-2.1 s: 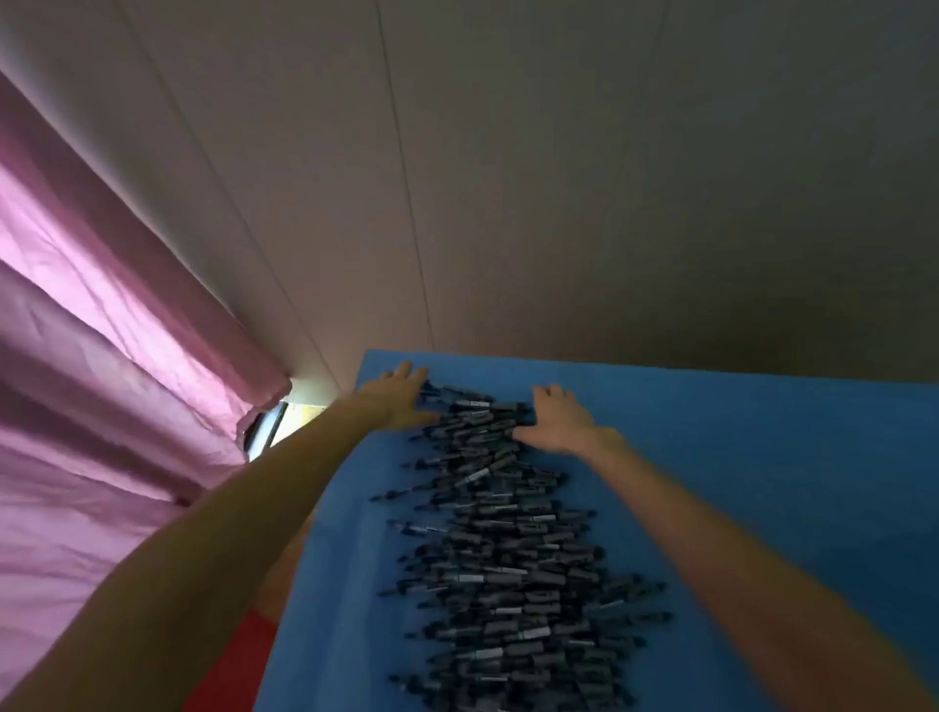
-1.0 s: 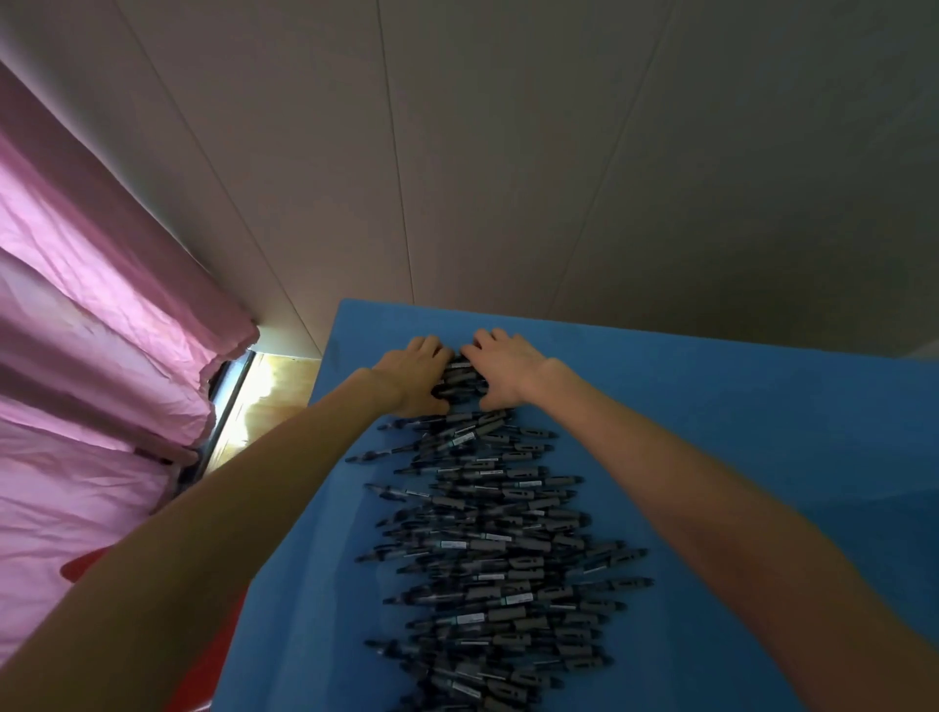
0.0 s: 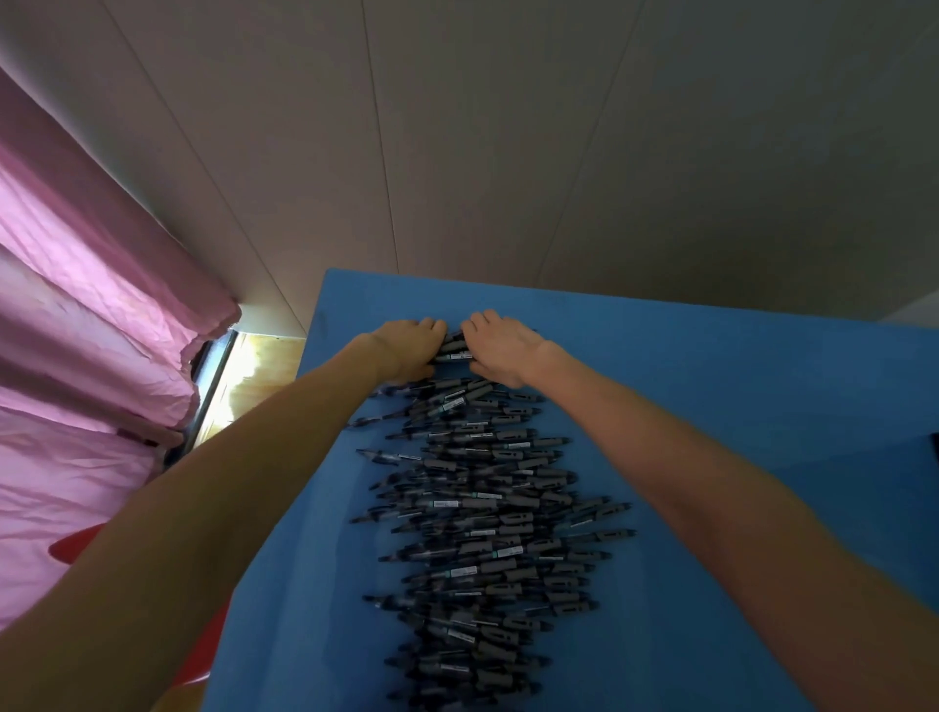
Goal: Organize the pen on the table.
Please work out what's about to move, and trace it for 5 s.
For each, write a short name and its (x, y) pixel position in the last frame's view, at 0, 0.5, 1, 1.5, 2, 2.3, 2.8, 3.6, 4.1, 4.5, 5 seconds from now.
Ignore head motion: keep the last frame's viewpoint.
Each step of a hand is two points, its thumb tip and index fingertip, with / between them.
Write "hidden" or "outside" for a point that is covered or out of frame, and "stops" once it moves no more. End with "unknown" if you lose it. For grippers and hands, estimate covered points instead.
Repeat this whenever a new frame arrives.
pile of black pens: (477, 496) (476, 522) (475, 536) (472, 533) (472, 533) (470, 532) (471, 533) (473, 529) (468, 533) (471, 543) (473, 533)
left hand: (435, 364)/(430, 341) (456, 396)/(448, 373) (478, 478)/(467, 414) (391, 447)/(351, 406) (412, 477)/(360, 436) (419, 489)/(370, 441) (407, 470)/(370, 433) (401, 454)/(375, 428) (419, 451)/(408, 428) (455, 663)/(443, 566) outside/(436, 604)
right hand: (466, 357)/(472, 333) (491, 396)/(505, 379) (486, 472)/(502, 416) (562, 444)/(605, 422) (542, 459)/(583, 438) (538, 456)/(561, 441) (552, 465)/(559, 443) (541, 438)/(573, 418) (529, 460)/(537, 431) (493, 683)/(512, 574) outside/(493, 594)

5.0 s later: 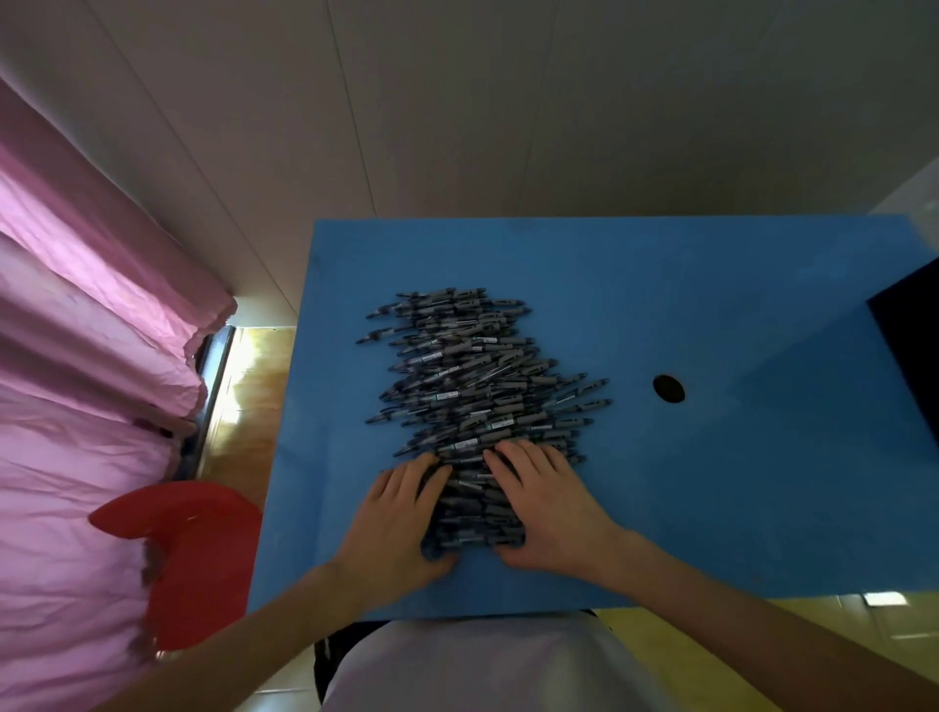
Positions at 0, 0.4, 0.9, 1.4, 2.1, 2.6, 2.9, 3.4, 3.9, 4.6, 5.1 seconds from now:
pile of black pens: (469, 408) (467, 400) (466, 392) (467, 380) (474, 384) stops
left hand: (461, 556)/(445, 471) (454, 525)/(439, 451) (452, 507)/(443, 455) (464, 452)/(455, 405) (490, 414)/(472, 336) (485, 433)/(466, 349) (483, 424)/(468, 345) (477, 431)/(460, 352) (449, 457)/(385, 390) (465, 460)/(418, 387) (455, 458)/(417, 400)
right hand: (491, 552)/(493, 458) (493, 516)/(492, 452) (507, 504)/(499, 462) (504, 449)/(499, 412) (504, 403)/(500, 339) (493, 431)/(505, 354) (522, 409)/(511, 356) (534, 412)/(525, 353) (546, 439)/(593, 377) (497, 482)/(558, 403) (506, 486)/(514, 410)

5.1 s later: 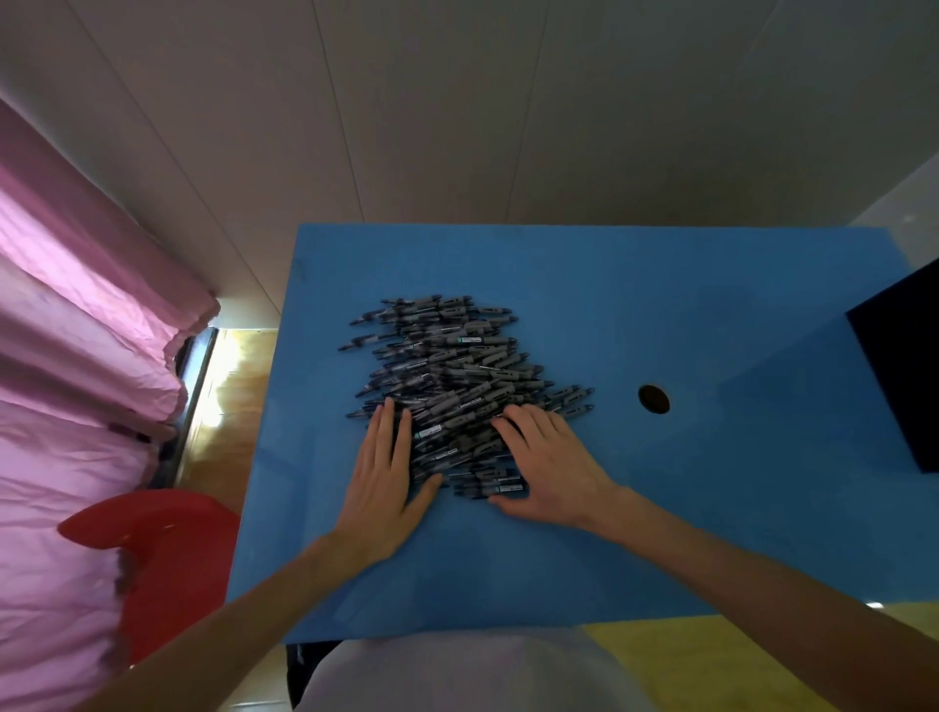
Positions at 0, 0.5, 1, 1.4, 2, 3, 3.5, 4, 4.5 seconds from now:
pile of black pens: (458, 395) (457, 395) (456, 396) (454, 396) (455, 396) (453, 395) (443, 394) (439, 391) (452, 387)
left hand: (438, 470)/(401, 410) (429, 456)/(401, 403) (427, 450)/(396, 401) (468, 498)/(451, 430) (473, 506)/(465, 455) (510, 499)/(501, 454) (469, 506)/(488, 475) (445, 487)/(466, 450) (433, 333)/(453, 301)
right hand: (489, 498)/(499, 420) (490, 497)/(498, 425) (491, 494)/(496, 427) (514, 506)/(532, 418) (547, 494)/(551, 454) (630, 477)/(625, 457) (474, 361)/(471, 333) (454, 365)/(458, 331) (526, 271)/(506, 289)

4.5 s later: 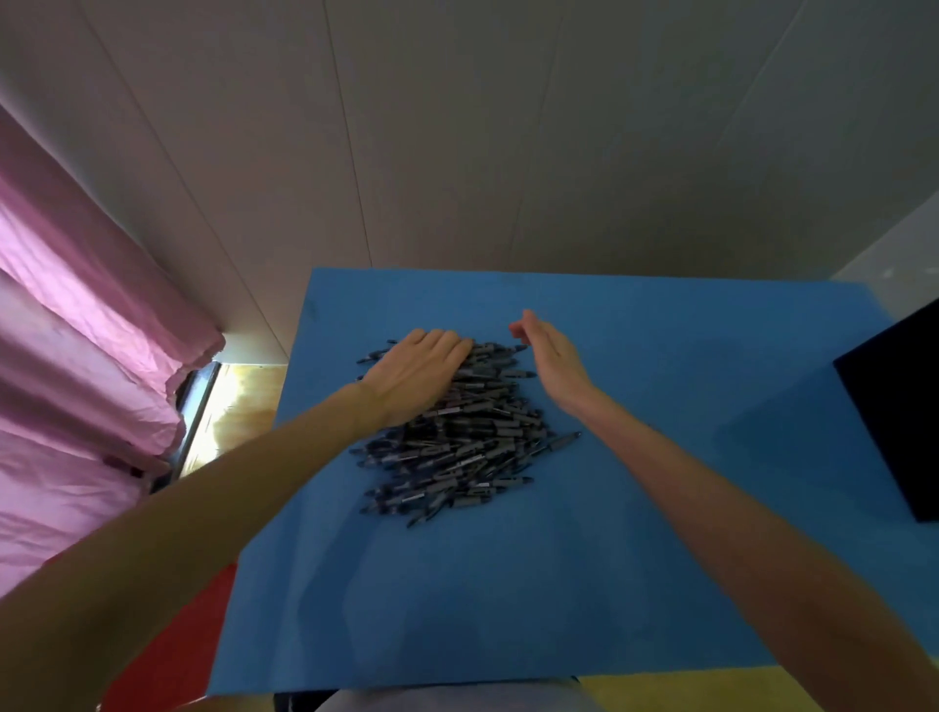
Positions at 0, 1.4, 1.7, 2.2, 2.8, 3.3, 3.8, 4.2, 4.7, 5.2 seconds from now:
left hand: (437, 373)/(458, 343) (406, 316)/(401, 309) (386, 319)/(379, 325) (384, 336)/(376, 320) (398, 337)/(380, 325) (413, 343)/(387, 321) (419, 347)/(408, 332) (383, 365)/(363, 351) (418, 365)/(405, 353) (418, 345)/(395, 331)
right hand: (527, 317)/(508, 332) (436, 321)/(445, 318) (445, 327)/(461, 337) (428, 327)/(440, 335) (450, 335)/(443, 327) (488, 333)/(503, 314) (453, 335)/(454, 348) (530, 343)/(533, 342) (501, 363)/(511, 353) (501, 346)/(511, 336)

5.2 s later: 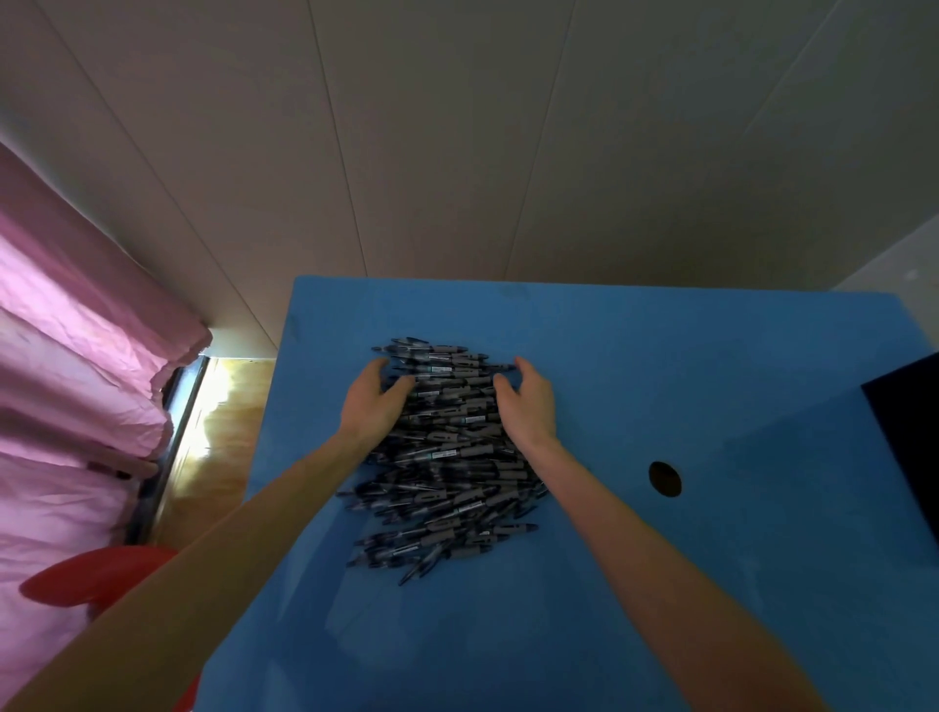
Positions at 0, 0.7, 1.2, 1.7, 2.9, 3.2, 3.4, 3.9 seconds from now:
left hand: (412, 373)/(387, 353) (364, 434)/(337, 409) (411, 439)/(377, 414) (413, 444)/(361, 415) (417, 588)/(349, 509) (417, 563)/(368, 501) (424, 563)/(374, 500) (416, 589)/(355, 526)
right hand: (503, 374)/(514, 360) (543, 425)/(558, 415) (502, 414)/(511, 416) (509, 434)/(532, 417) (514, 541)/(570, 497) (457, 588)/(550, 506) (452, 585)/(547, 508) (479, 574)/(556, 510)

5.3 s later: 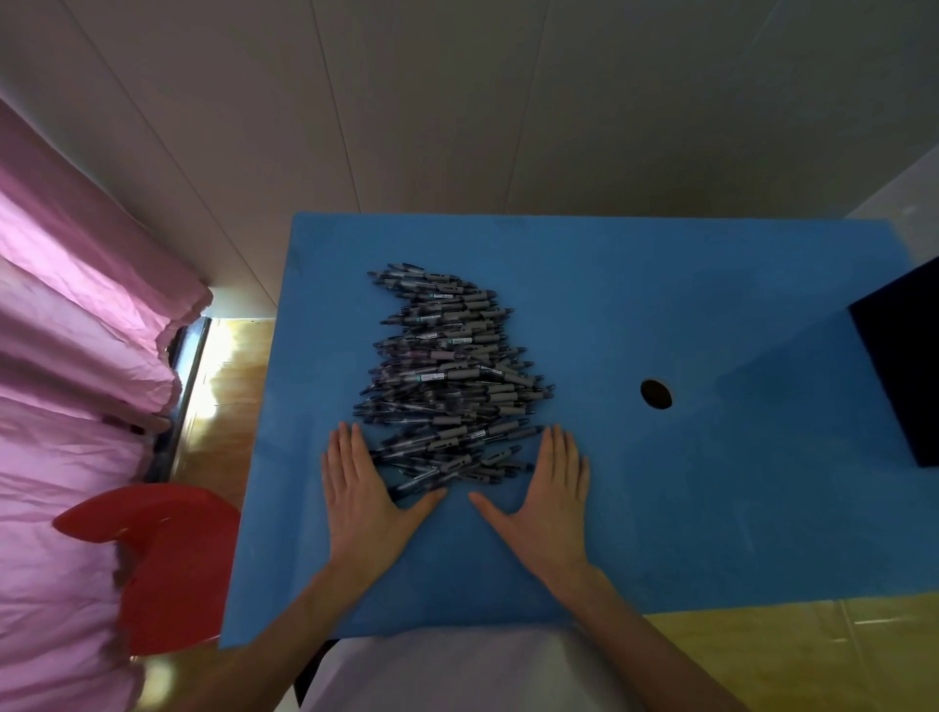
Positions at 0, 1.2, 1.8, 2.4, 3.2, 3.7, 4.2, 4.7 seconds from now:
left hand: (446, 486)/(352, 425) (433, 468)/(359, 405) (447, 468)/(372, 401) (413, 424)/(377, 398) (418, 409)/(371, 383) (482, 521)/(400, 427) (435, 489)/(360, 425) (434, 470)/(359, 412)
right hand: (473, 490)/(552, 428) (460, 460)/(528, 404) (508, 425)/(568, 395) (507, 411)/(544, 385) (501, 385)/(541, 374) (507, 447)/(551, 399) (487, 507)/(548, 431) (499, 463)/(553, 408)

